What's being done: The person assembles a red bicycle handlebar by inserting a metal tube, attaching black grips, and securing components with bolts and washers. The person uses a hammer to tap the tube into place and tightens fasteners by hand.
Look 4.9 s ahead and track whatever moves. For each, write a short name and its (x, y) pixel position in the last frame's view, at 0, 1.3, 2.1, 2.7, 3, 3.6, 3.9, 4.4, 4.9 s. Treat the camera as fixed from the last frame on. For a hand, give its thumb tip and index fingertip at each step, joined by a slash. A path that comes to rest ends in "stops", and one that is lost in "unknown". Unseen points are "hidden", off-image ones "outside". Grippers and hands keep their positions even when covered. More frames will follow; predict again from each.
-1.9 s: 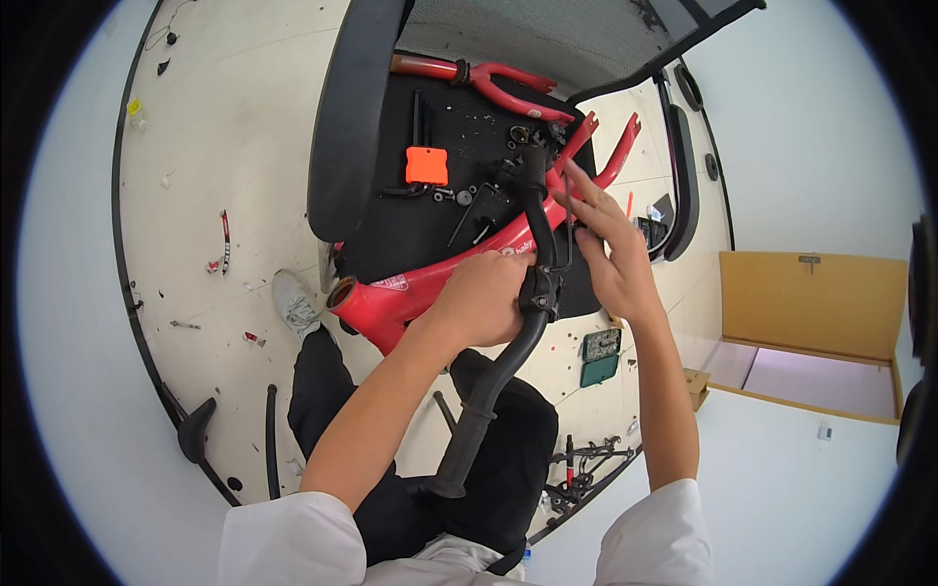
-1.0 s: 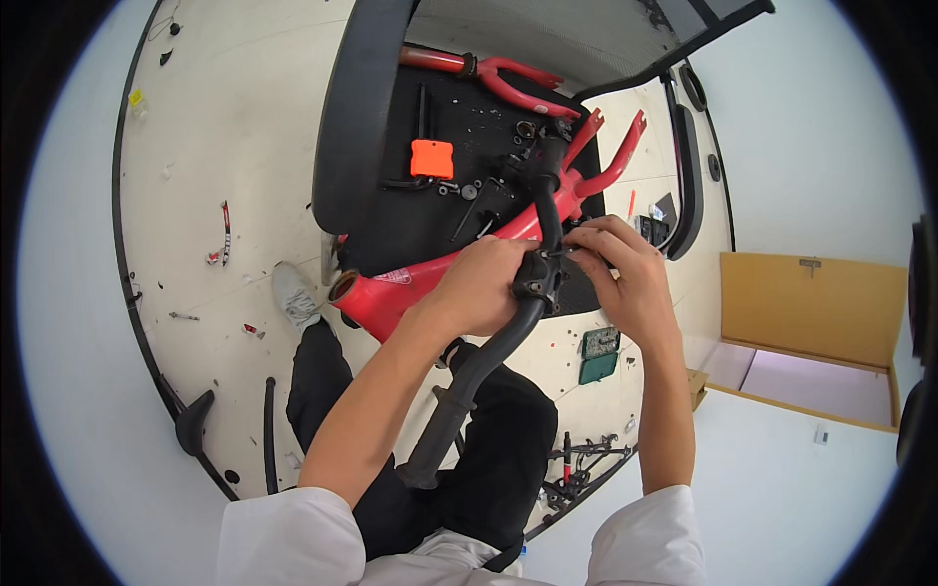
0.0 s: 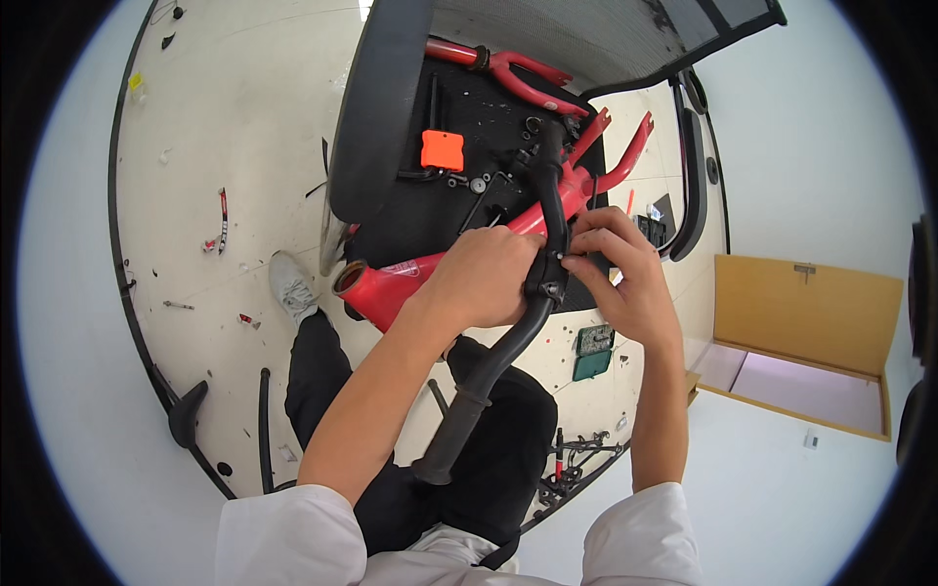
black handlebar with stem and grips: (548, 277) (556, 277) (579, 296) (549, 262) (560, 278) (562, 277) (565, 286) (560, 283) (519, 261)
L-shaped hex key: (572, 256) (579, 251) (590, 289) (598, 320) (578, 278) (580, 277) (582, 289) (578, 286) (551, 255)
left hand: (524, 290)/(524, 264) (539, 288)/(559, 237) (555, 305)/(590, 261) (545, 269)/(560, 217) (534, 277)/(579, 216) (535, 279)/(587, 215) (535, 286)/(590, 225) (534, 282)/(582, 220) (529, 273)/(538, 211)
right hand: (566, 266)/(574, 251) (582, 262)/(583, 250) (597, 279)/(607, 270) (585, 284)/(585, 284) (588, 283)/(588, 280) (584, 283)/(587, 275) (571, 293)/(584, 280) (584, 277)/(588, 269) (559, 258)/(553, 254)

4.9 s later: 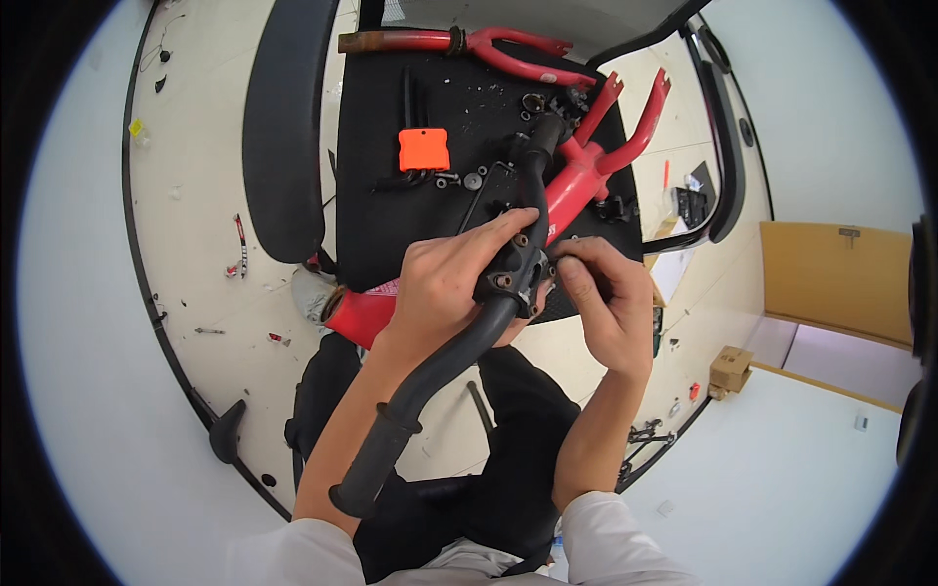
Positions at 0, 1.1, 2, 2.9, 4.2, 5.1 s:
black handlebar with stem and grips: (516, 270) (454, 226) (519, 236) (562, 245) (555, 268) (537, 250)
L-shaped hex key: (557, 258) (573, 241) (578, 265) (584, 257) (584, 276) hidden
left hand: (532, 281)/(529, 208) (461, 252)/(469, 177) (527, 261)/(520, 200) (547, 291)/(537, 221) (553, 294)/(553, 228) (543, 288)/(543, 218)
right hand: (566, 261)/(560, 255) (548, 274)/(560, 222) (545, 262)/(559, 232) (552, 285)/(569, 247) (565, 289)/(552, 248) (527, 421)/(526, 411)

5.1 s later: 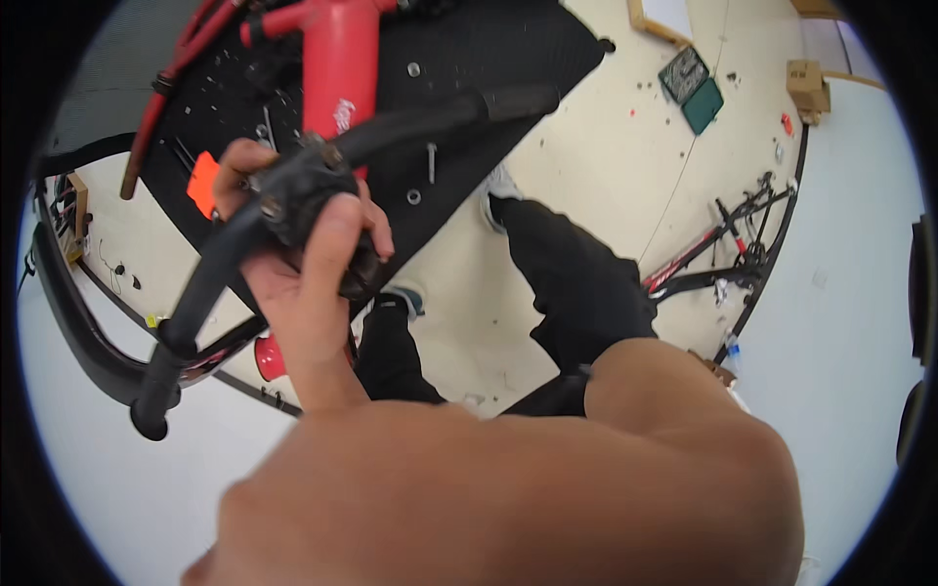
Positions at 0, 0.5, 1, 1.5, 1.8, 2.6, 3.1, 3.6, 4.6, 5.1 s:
black handlebar with stem and grips: (305, 188) (365, 175) (422, 178) (396, 173) (391, 177) (389, 202) (387, 190) (382, 199) (363, 199) (362, 210)
L-shaped hex key: hidden hidden hidden hidden hidden (445, 188) outside (448, 442) (500, 115) (419, 180)
left hand: (364, 212)/(282, 148) (400, 196)/(311, 113) (427, 217)/(349, 134) (427, 208)/(346, 130) (454, 209)/(373, 134) (457, 235)/(381, 160) (447, 220)/(372, 147) (428, 230)/(354, 158) (427, 229)/(347, 162) (428, 238)/(339, 161)
right hand: (391, 446)/(393, 427) (454, 514)/(452, 500) (474, 534)/(473, 519) (407, 535)/(408, 516) (498, 315)/(497, 305) (452, 184)/(476, 169) (251, 516)/(256, 469) (226, 544)/(216, 495) (524, 139)/(477, 119) (431, 166)/(415, 154)

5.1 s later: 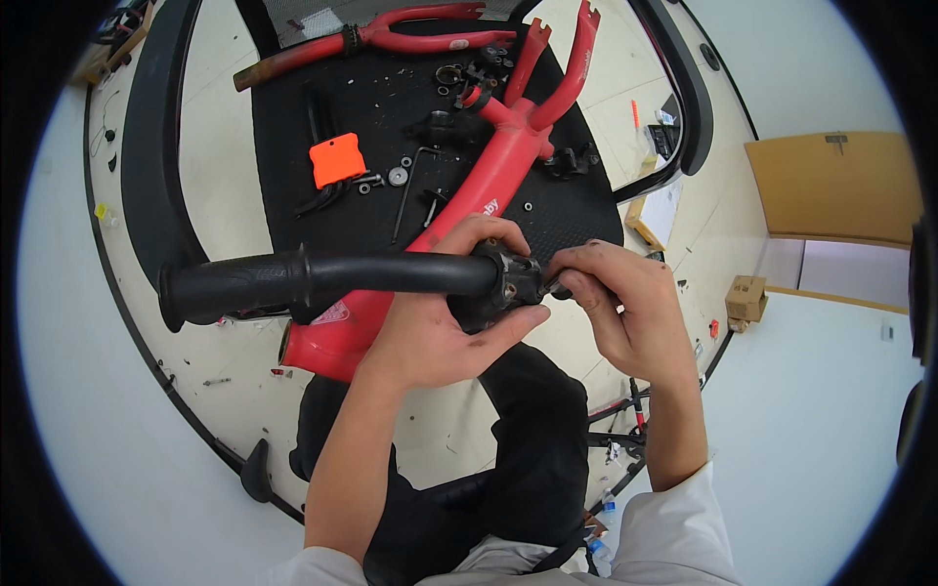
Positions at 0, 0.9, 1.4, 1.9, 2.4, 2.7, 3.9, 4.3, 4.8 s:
black handlebar with stem and grips: (509, 280) (516, 307) (551, 507) outside outside outside outside outside outside
L-shaped hex key: (553, 283) (556, 321) (564, 515) outside outside outside hidden hidden outside
left hand: (536, 317)/(521, 244) (537, 344)/(532, 282) (576, 507)/(568, 487) outside outside outside unknown
right hand: (563, 279)/(561, 268) (565, 323)/(562, 312) (611, 515)/(603, 497) outside outside outside outside unknown

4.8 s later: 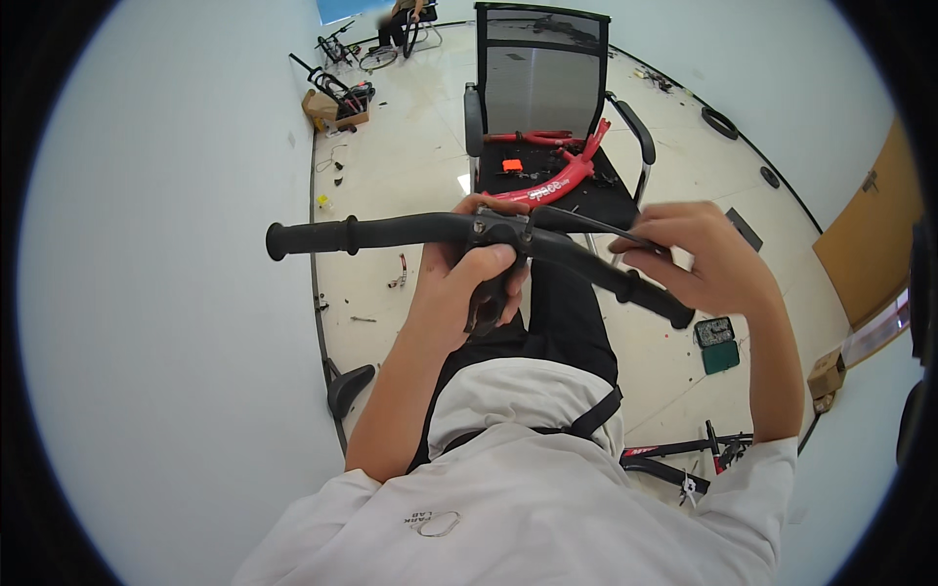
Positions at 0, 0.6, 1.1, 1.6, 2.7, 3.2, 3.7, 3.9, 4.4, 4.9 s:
black handlebar with stem and grips: (501, 233) (527, 263) (536, 284) (528, 259) (504, 244) (480, 246) (476, 232) (479, 230) (525, 241) (526, 231)
L-shaped hex key: (598, 224) (512, 209) (556, 245) (552, 244) (563, 236) (554, 235) (546, 234) (549, 261) (531, 201) (545, 204)
left hand: (512, 251)/(523, 211) (532, 279)/(540, 238) (526, 315)/(547, 250) (531, 296)/(534, 242) (514, 237)/(520, 229) (538, 279)/(531, 252) (492, 233)/(493, 224) (504, 229)/(496, 219) (533, 250)/(539, 248) (501, 207)/(552, 246)
right hand: (639, 260)/(625, 251) (546, 186)/(538, 185) (562, 215)/(525, 206) (561, 272)/(528, 231) (591, 265)/(568, 225) (509, 299)/(524, 289) (591, 241)/(608, 265) (574, 317)/(600, 313) (546, 187)/(526, 171) (550, 222)/(544, 223)

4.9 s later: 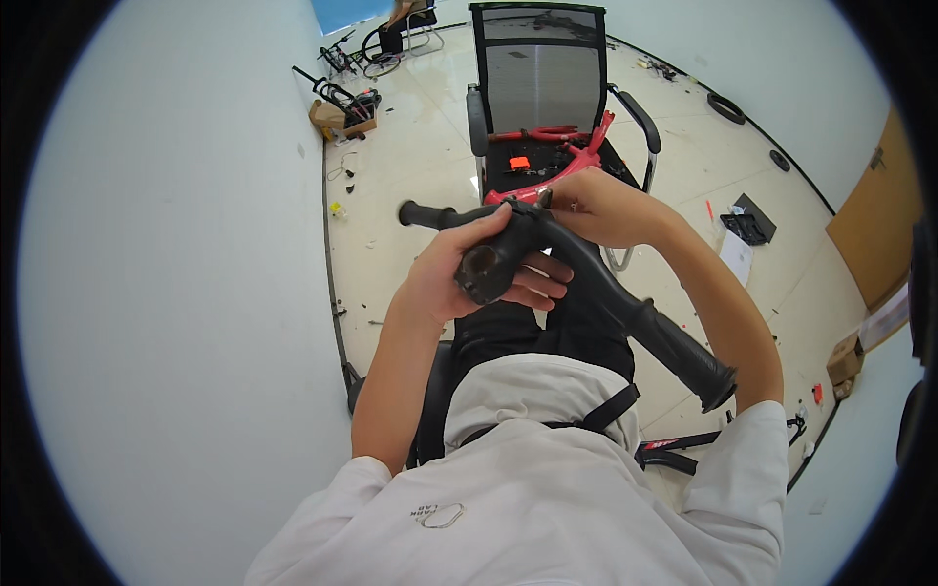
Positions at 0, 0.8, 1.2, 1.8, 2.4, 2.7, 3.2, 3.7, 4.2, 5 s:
black handlebar with stem and grips: (523, 227) (464, 171) (493, 202) (527, 256) (507, 248) (499, 238) (501, 230) (524, 275) (530, 296) (526, 301)
L-shaped hex key: (544, 199) (492, 140) (529, 168) (548, 214) (528, 233) (538, 236) (551, 230) (551, 308) (500, 260) (507, 238)
left hand: (496, 205)/(550, 240) (417, 177)/(486, 169) (452, 189)/(520, 206) (497, 238)/(530, 279) (482, 236)/(519, 276) (472, 227)/(504, 265) (502, 234)/(501, 250) (514, 276)/(529, 291) (530, 332)/(531, 324) (471, 357)/(557, 312)
right hand: (549, 217)/(544, 219) (517, 161)/(560, 195) (557, 185)/(587, 215) (530, 189)/(539, 185) (545, 229)/(547, 239) (569, 260)/(588, 271) (574, 249)/(605, 267) (550, 353)/(553, 326) (464, 252)/(459, 245) (509, 238)/(491, 202)

